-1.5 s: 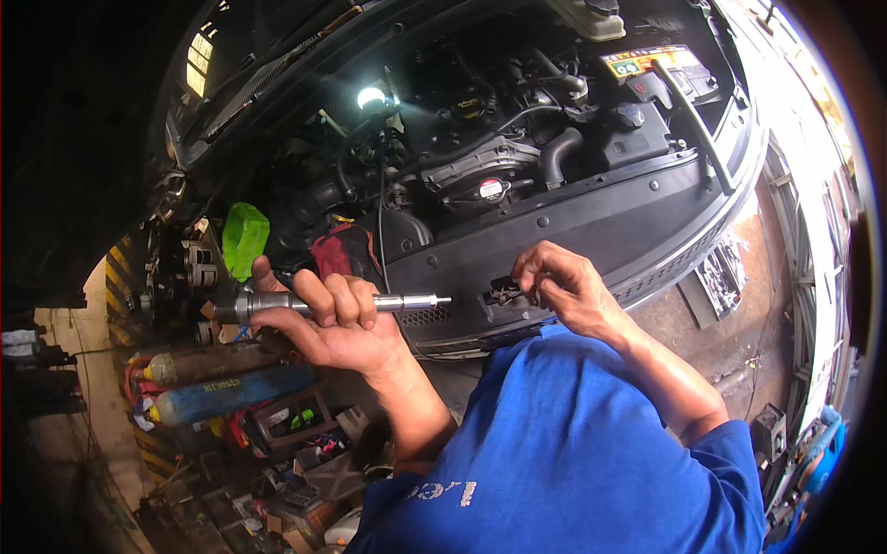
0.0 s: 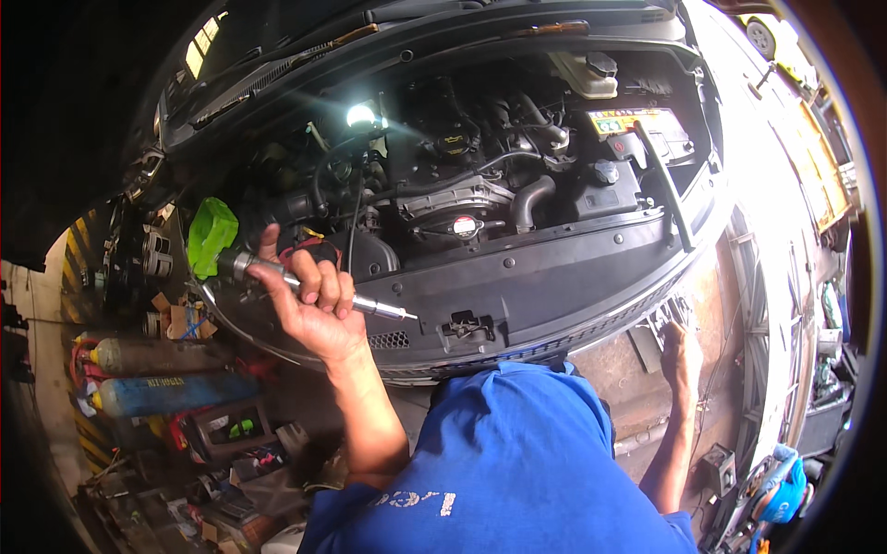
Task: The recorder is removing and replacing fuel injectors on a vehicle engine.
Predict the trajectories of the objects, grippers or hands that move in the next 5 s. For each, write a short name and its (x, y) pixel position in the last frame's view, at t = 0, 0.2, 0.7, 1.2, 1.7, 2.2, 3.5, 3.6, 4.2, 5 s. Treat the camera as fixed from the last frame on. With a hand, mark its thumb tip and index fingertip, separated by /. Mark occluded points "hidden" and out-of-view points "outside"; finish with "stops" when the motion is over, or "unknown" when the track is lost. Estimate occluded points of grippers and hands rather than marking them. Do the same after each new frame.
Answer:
metal fuel injector: (313, 287) (323, 280) (419, 300) (483, 322) (480, 304) (479, 284) (470, 276) (467, 284) (462, 298) (461, 307)
left hand: (248, 272)/(274, 220) (259, 268)/(306, 212) (348, 283)/(436, 241) (465, 310)/(481, 339) (488, 327)/(478, 293) (482, 302)/(480, 277) (478, 294)/(482, 262) (477, 301)/(477, 267) (477, 314)/(470, 279) (473, 321)/(465, 287)
right hand: (670, 333)/(665, 329) (613, 321)/(621, 318) (457, 278)/(455, 239) (492, 337)/(486, 300) (494, 318)/(509, 300) (494, 307)/(508, 232) (503, 295)/(506, 224) (529, 259)/(519, 218) (546, 249)/(534, 250) (553, 248)/(534, 252)

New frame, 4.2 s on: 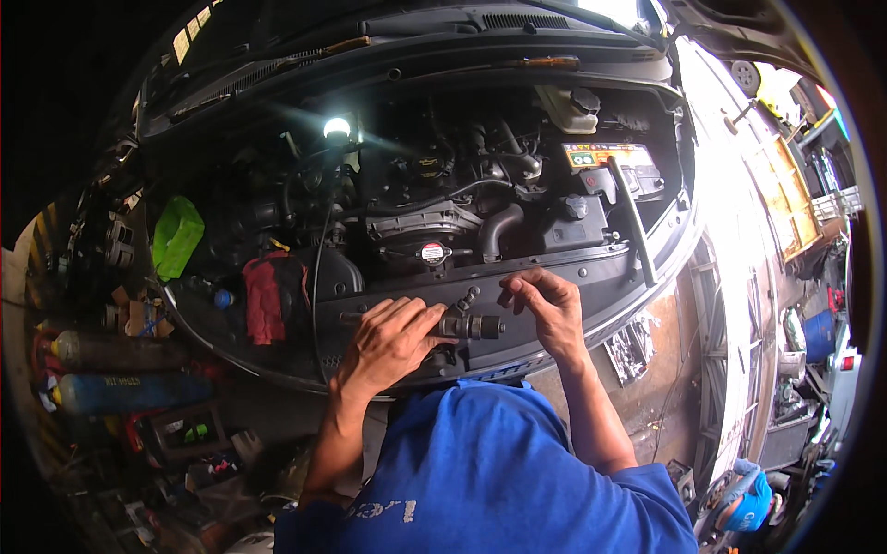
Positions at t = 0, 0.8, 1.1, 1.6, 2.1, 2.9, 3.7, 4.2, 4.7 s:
metal fuel injector: (430, 324) (428, 333) (427, 332) (429, 332) (431, 333) (431, 275) (455, 144) (427, 132) (423, 125)
corded work lamp: (337, 140) (337, 140) (337, 140) (337, 140) (337, 140) (337, 140) (349, 155) (355, 142) (353, 140)
left hand: (443, 340)/(439, 307) (438, 347)/(434, 314) (438, 346)/(436, 314) (440, 344)/(435, 313) (445, 338)/(442, 318) (449, 282)/(475, 239) (352, 173)/(330, 145) (351, 168)/(344, 134) (350, 165)/(342, 133)
right hand: (515, 282)/(502, 281) (522, 282)/(502, 285) (522, 286)/(507, 280) (529, 271)/(507, 283) (458, 363)/(453, 308) (473, 305)/(476, 275) (473, 148)/(481, 137) (441, 133)/(448, 125) (431, 126)/(436, 114)

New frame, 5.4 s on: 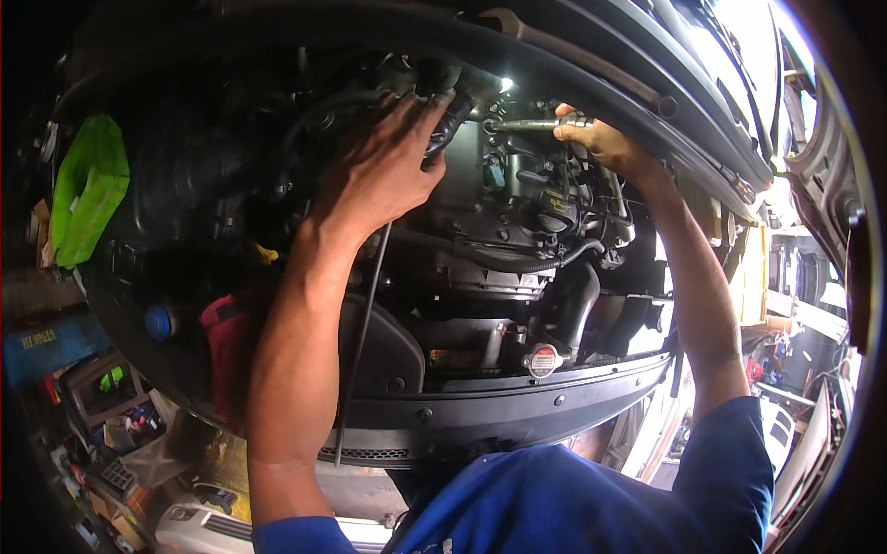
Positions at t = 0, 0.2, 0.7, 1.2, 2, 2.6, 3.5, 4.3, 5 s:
metal fuel injector: (543, 125) (540, 123) hidden hidden (509, 98) (505, 105) (501, 106) (501, 116) (511, 107)
corded work lamp: (460, 109) (461, 108) (461, 104) (460, 102) (453, 98) (458, 94) (456, 96) (463, 100) (451, 91)

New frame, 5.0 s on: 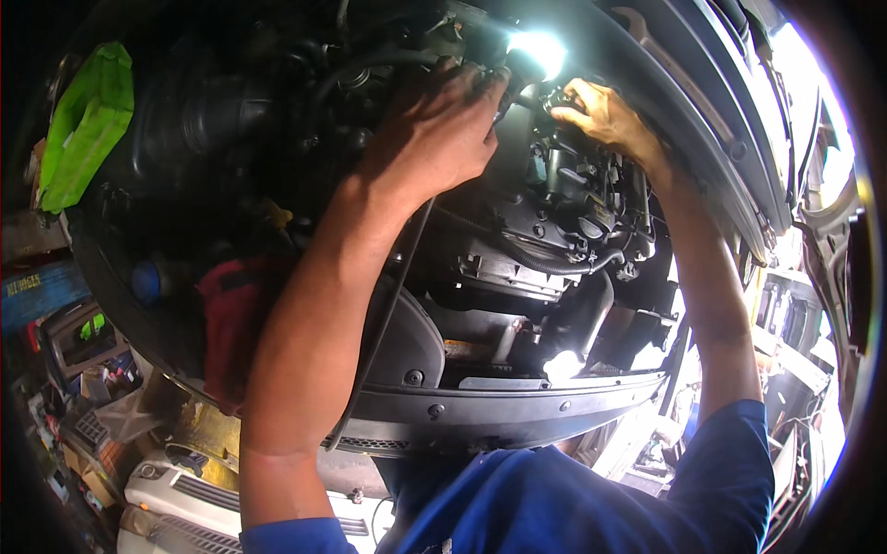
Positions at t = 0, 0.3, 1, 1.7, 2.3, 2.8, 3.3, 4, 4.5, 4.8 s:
corded work lamp: (518, 72) (512, 68) (538, 95) (537, 107) stops
red and black rag: (236, 316) (236, 316) (236, 316) (236, 316) (249, 316) (274, 333) (481, 435) (589, 460) (577, 474) (445, 432)
left hand: (484, 128)/(500, 71) (481, 128)/(489, 71) (473, 154)/(476, 88) (224, 391)/(194, 301) (249, 351)/(231, 343) (307, 365)/(273, 351) (471, 427)/(459, 410) outside/(569, 515) (589, 418)/(566, 393) (377, 379)/(444, 322)
right hand: (557, 112)/(568, 93) (544, 109)/(555, 104) (634, 388)/(638, 379) (628, 435)/(619, 402) (537, 516)/(492, 476) (603, 438)/(511, 446) (538, 456)/(478, 402) (624, 403)/(580, 409) (616, 416)/(555, 422) (643, 446)/(551, 434)

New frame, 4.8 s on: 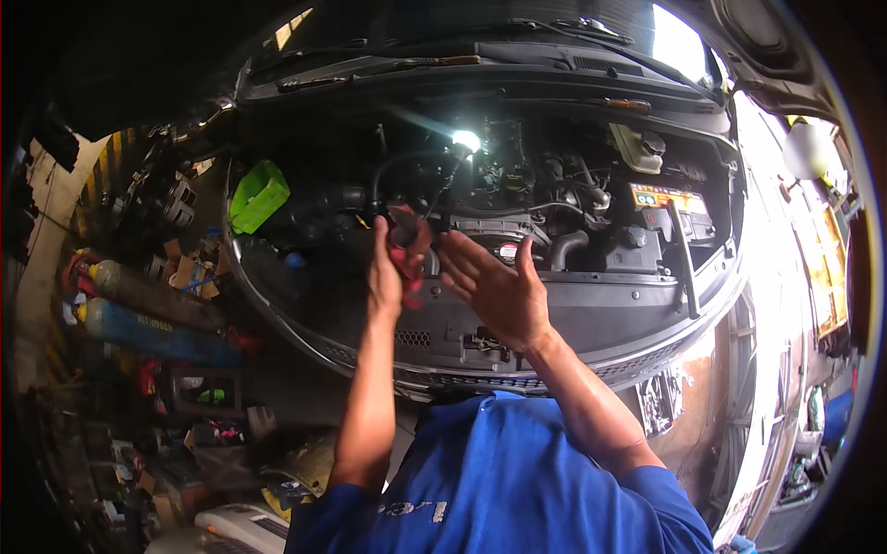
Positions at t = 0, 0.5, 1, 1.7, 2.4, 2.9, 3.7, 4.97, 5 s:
red and black rag: (407, 253) (368, 274) (345, 271) stops
left hand: (374, 222)/(415, 226) (363, 253)/(339, 238) (503, 201)/(482, 177) (527, 221)/(508, 197) (591, 241)/(572, 211) (657, 314)/(655, 289) (647, 302)/(651, 270) (376, 260)/(371, 252) (380, 258)/(375, 250)
right hand: (532, 235)/(452, 235) (493, 301)/(450, 305) (407, 381)/(391, 397) (348, 428)/(334, 465) (479, 402)/(345, 502) (456, 442)/(360, 529) (506, 403)/(397, 494) (574, 280)/(568, 273) (575, 277)/(569, 268)

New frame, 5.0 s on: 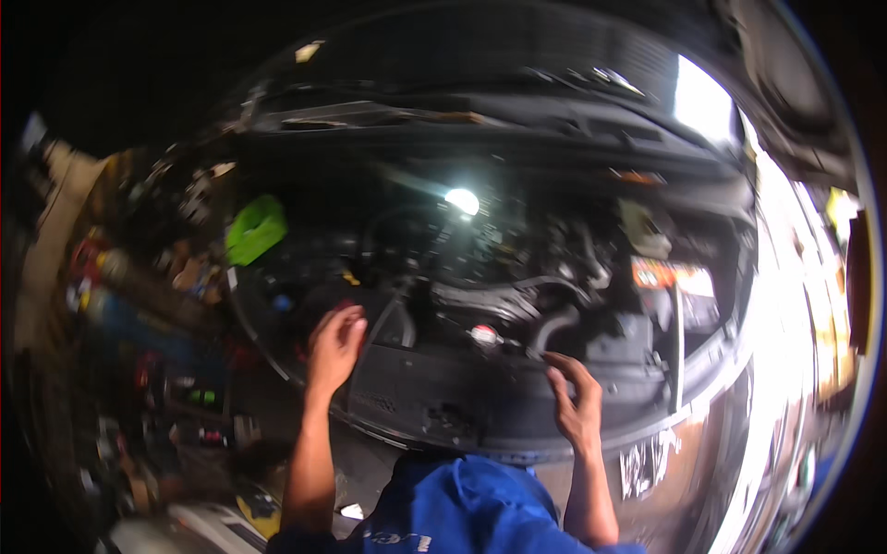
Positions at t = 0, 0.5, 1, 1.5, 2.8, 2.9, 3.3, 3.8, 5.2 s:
green plastic parts container: (255, 229) (250, 223) (264, 217) (438, 321) (572, 393) (573, 393) (572, 394) (571, 394) (450, 338)
small dark metal injector clamp: hidden hidden hidden hidden hidden hidden hidden (546, 364) (320, 361)
left hand: (361, 320)/(358, 309) (240, 222)/(250, 235) (252, 238)/(255, 233) (379, 337)/(393, 303) (538, 408)/(540, 382) (539, 409)/(541, 382) (538, 410)/(545, 386) (544, 374)/(552, 356) (321, 364)/(323, 351)
right hand: (554, 370)/(551, 359) (566, 347)/(579, 327) (563, 355)/(569, 339) (529, 393)/(554, 350) (585, 430)/(604, 396) (585, 430)/(603, 396) (584, 428)/(602, 396) (587, 429)/(606, 396) (518, 374)/(537, 329)

